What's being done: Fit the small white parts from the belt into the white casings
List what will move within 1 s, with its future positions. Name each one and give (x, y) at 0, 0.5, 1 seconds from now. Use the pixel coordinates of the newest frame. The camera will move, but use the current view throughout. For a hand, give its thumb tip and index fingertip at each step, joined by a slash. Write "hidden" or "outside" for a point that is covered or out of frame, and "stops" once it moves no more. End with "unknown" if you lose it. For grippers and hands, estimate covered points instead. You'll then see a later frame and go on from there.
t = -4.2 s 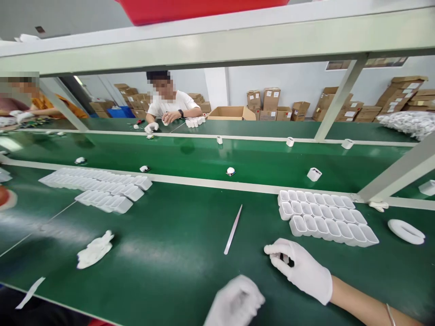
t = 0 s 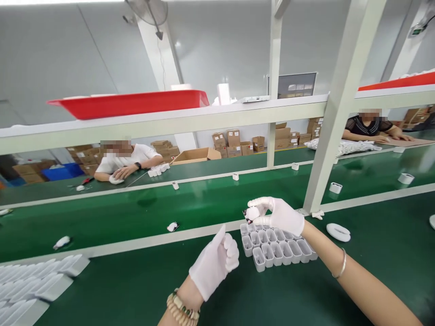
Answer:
white plastic casing: (247, 245) (247, 243) (234, 235)
left hand: (229, 222)/(225, 249) (249, 255)/(248, 245) (236, 240)/(235, 235)

